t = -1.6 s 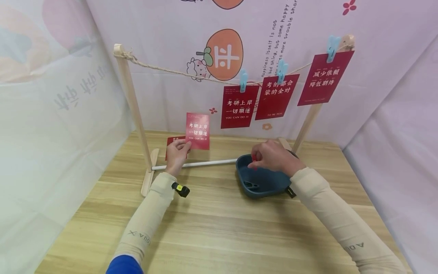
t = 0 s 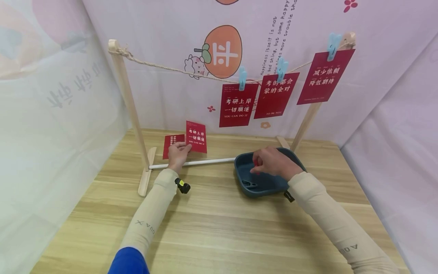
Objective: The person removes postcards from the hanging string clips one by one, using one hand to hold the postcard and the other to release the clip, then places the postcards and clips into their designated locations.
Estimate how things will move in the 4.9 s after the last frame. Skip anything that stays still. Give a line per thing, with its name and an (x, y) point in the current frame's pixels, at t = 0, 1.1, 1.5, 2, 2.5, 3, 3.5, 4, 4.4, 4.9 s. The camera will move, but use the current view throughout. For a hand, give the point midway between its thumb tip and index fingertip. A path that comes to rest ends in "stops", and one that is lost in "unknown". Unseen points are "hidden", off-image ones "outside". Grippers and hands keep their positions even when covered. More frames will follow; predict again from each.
red postcard with white text: (196, 137) (203, 135) (204, 138) (201, 140) (199, 144) (200, 145) (208, 155) stops
red clothespin: (256, 163) (258, 169) (259, 171) (259, 174) (259, 177) stops
left hand: (194, 144) (197, 144) (198, 145) (197, 146) (195, 152) (196, 148) (199, 145) (203, 144) (205, 141) (209, 139)
right hand: (257, 169) (260, 176) (262, 177) (262, 179) (261, 179) (258, 174) (256, 168) (257, 163) (257, 160) (259, 155)

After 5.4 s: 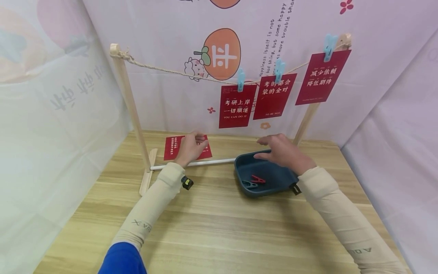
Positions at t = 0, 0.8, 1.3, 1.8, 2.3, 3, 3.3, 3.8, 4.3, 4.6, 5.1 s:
left hand: (211, 139) (216, 137) (220, 135) (224, 132) (227, 128) (229, 123) stops
right hand: (260, 151) (261, 144) (262, 139) (263, 135) (262, 130) (260, 120) (258, 116) (255, 110) (254, 99) (251, 93) (250, 82)

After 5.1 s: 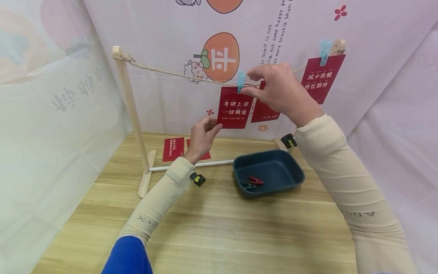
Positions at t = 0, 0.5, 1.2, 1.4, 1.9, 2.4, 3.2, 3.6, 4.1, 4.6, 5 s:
red postcard with white text: (235, 108) (235, 107) (235, 108) (236, 107) (236, 108) (234, 109) (229, 109) (227, 110) stops
light blue clothespin: (241, 83) (241, 83) (240, 82) (240, 82) (241, 84) (243, 80) (244, 81) (246, 85) (248, 93) (248, 101) (250, 107)
left hand: (226, 122) (225, 122) (225, 122) (225, 122) (225, 122) (225, 122) (222, 124) (221, 126) stops
right hand: (249, 84) (247, 78) (242, 79) (242, 80) (243, 79) (245, 71) (247, 75) (247, 86) (249, 97) (249, 105) (250, 112)

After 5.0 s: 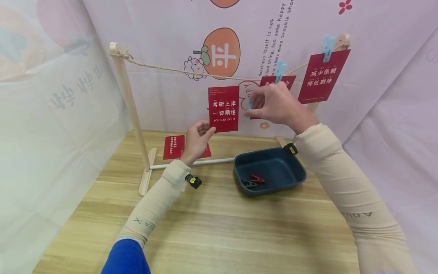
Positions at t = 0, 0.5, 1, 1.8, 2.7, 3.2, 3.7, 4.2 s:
red postcard with white text: (224, 109) (223, 110) (222, 112) (222, 116) (221, 121) (221, 124) (222, 129) (225, 133)
light blue clothespin: (250, 105) (251, 112) (251, 124) (256, 135) (260, 147) (262, 153) (265, 157) (267, 161)
left hand: (219, 126) (219, 127) (217, 129) (218, 132) (219, 136) (218, 138) (219, 141) (221, 145)
right hand: (251, 110) (251, 117) (252, 128) (257, 137) (260, 149) (263, 156) (266, 160) (269, 163)

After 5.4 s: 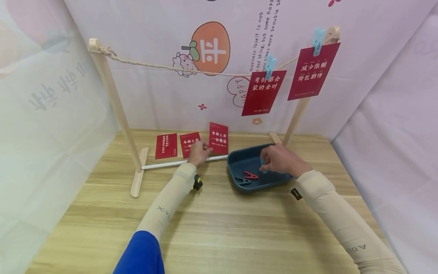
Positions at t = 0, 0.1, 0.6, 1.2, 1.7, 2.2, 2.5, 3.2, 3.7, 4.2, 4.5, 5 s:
red postcard with white text: (218, 139) (218, 140) (216, 144) (223, 150) stops
light blue clothespin: (264, 164) (264, 165) (265, 168) (265, 175) stops
left hand: (216, 148) (216, 148) (216, 151) (213, 148) (212, 145) (219, 141) (221, 139) (229, 135) (235, 131) (239, 127) (241, 126) (244, 122)
right hand: (265, 165) (265, 166) (266, 168) (269, 173) (265, 167) (262, 160) (263, 157) (264, 148) (268, 141) (271, 132) (272, 129) (274, 124)

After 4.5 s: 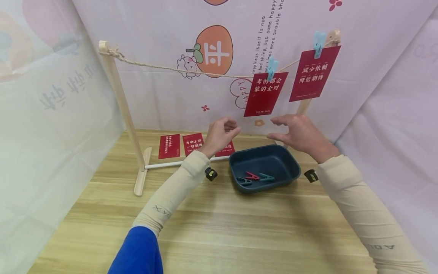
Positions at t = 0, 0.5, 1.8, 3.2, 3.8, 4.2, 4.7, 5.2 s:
left hand: (243, 126) (246, 122) (254, 110) (252, 108) (253, 108) (254, 109) (255, 111) (250, 114)
right hand: (274, 130) (275, 125) (279, 94) (278, 59) (276, 62) (275, 60) (277, 53) (278, 56)

